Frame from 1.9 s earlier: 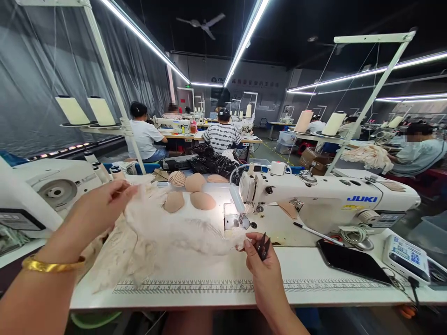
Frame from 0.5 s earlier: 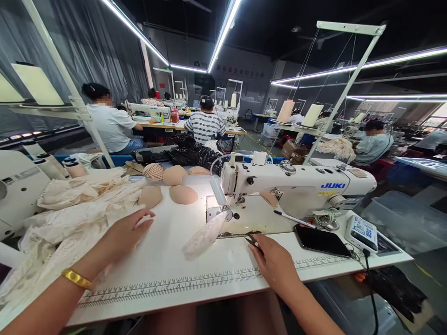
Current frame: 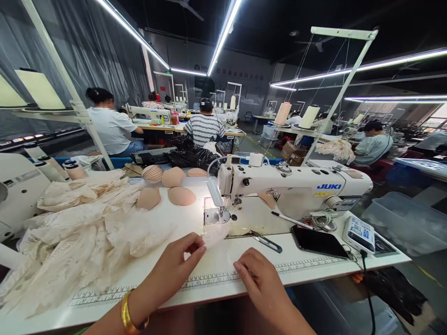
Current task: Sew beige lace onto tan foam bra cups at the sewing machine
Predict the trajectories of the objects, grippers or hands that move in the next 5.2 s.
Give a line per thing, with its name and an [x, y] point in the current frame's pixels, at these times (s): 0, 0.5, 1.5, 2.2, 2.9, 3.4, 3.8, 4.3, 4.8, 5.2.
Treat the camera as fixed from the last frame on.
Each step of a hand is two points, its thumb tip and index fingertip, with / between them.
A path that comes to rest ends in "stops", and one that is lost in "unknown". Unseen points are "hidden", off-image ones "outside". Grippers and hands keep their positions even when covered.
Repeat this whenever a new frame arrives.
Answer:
beige lace piece: [214, 233] [225, 304] [195, 285] [218, 250] [215, 295] [216, 321] [199, 212] [199, 209] [202, 206] [202, 206]
tan foam bra cup: [182, 195] [182, 195] [182, 195] [179, 194] [218, 264] [224, 292] [200, 215] [208, 221] [214, 228] [215, 229]
left hand: [209, 246]/[204, 255] [217, 287]/[223, 268] [197, 234]/[191, 227] [175, 191]/[173, 187] [202, 256]/[213, 238] [224, 324]/[231, 295] [191, 227]/[195, 236] [205, 228]/[206, 237] [207, 227]/[211, 237] [213, 227]/[212, 238]
right hand: [239, 261]/[238, 274] [212, 281]/[214, 258] [223, 231]/[225, 240] [228, 220]/[229, 232] [230, 257]/[229, 244] unknown

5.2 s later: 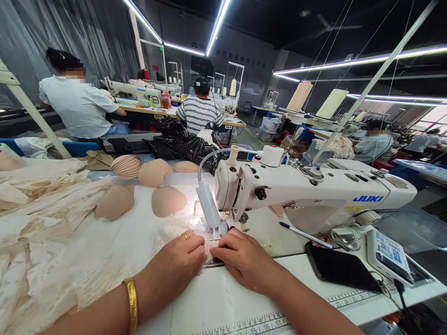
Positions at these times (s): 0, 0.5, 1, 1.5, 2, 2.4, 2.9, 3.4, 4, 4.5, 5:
beige lace piece: [184, 233] [185, 226] [186, 222] [184, 216] [183, 214] [183, 214] [181, 212] [191, 227] [198, 322] outside outside
tan foam bra cup: [207, 248] hidden hidden hidden hidden hidden hidden [203, 237] outside outside outside
left hand: [203, 252]/[200, 268] [210, 245]/[206, 257] [211, 238]/[206, 250] [213, 233]/[209, 239] [210, 233]/[209, 238] [208, 233]/[208, 241] [207, 231]/[211, 235] [197, 230]/[205, 237] outside/[194, 327] outside/[183, 318] outside/[196, 322]
right hand: [226, 253]/[212, 257] [229, 248]/[217, 252] [227, 244]/[217, 245] [227, 240]/[219, 243] [232, 242]/[222, 247] [232, 243]/[223, 248] [231, 242]/[221, 244] [219, 244]/[216, 241] outside outside/[241, 320] outside/[244, 306]

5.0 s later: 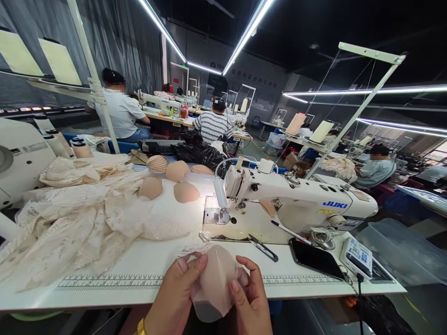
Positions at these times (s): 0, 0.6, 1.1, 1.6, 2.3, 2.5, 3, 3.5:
beige lace piece: [211, 279] [213, 273] [216, 270] [228, 271] [221, 250] stops
tan foam bra cup: [217, 278] [222, 273] [223, 268] [225, 267] [221, 230] stops
left hand: [209, 253]/[209, 255] [212, 247]/[221, 247] [220, 246]/[230, 248] unknown
right hand: [234, 279]/[238, 260] [231, 275]/[239, 255] [230, 272]/[237, 249] [226, 256]/[220, 253] [233, 226]/[221, 226] stops

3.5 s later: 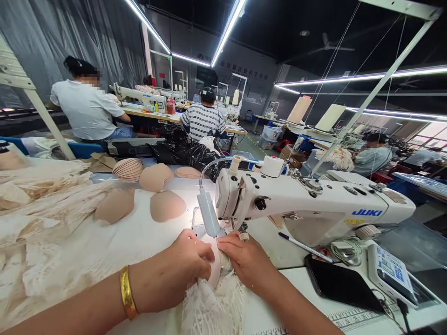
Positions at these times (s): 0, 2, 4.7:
beige lace piece: [213, 296] [209, 260] [206, 245]
tan foam bra cup: [212, 261] [203, 239] [204, 245]
left hand: [179, 283]/[196, 292] [191, 253]/[199, 258] [199, 248]/[198, 256]
right hand: [233, 250]/[216, 250] [237, 245]/[229, 248] [233, 243]/[227, 235]

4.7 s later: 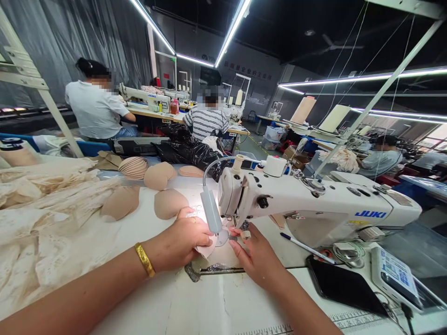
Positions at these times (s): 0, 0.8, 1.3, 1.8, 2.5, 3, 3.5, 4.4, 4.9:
beige lace piece: [208, 242] [209, 241] [212, 249] [207, 231] [199, 209] [192, 213] stops
beige lace piece: [126, 242] [126, 242] [126, 242] [126, 242] [126, 242] [119, 275] outside [158, 331] [165, 323]
tan foam bra cup: [207, 242] [207, 242] [212, 247] [208, 229] [204, 213] stops
tan foam bra cup: [121, 203] [121, 203] [121, 203] [121, 203] [121, 203] [121, 203] [121, 203] [121, 205] [137, 211]
left hand: [201, 244]/[200, 252] [200, 242]/[208, 248] [205, 255]/[202, 260] [208, 256]/[201, 262] [189, 221]/[195, 225] [135, 253]/[127, 267] outside/[164, 300] [121, 204]/[111, 212] [124, 207]/[121, 200]
right hand: [235, 241]/[229, 233] [235, 244]/[227, 235] [228, 257]/[220, 258] [226, 254]/[218, 256] [241, 235]/[237, 239] [192, 309]/[186, 308] outside [195, 264]/[202, 270] [206, 254]/[202, 259]

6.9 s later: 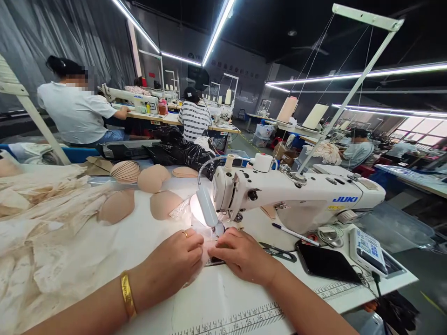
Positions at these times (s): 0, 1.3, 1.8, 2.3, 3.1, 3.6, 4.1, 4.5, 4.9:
beige lace piece: [198, 244] [203, 245] [207, 242] [202, 228] [171, 264] [180, 302] [199, 320] [195, 324] [222, 324]
tan foam bra cup: [205, 250] [212, 249] [212, 237] [209, 232] [182, 263] [182, 322] outside outside [213, 325]
left hand: [197, 253]/[192, 269] [208, 251]/[212, 261] unknown
right hand: [223, 251]/[209, 255] [229, 253]/[216, 255] [226, 244]/[214, 243] [226, 241]/[214, 239] [199, 258]/[201, 238] outside/[221, 274] [210, 326]/[221, 268] outside/[225, 260] [222, 277]/[218, 261]

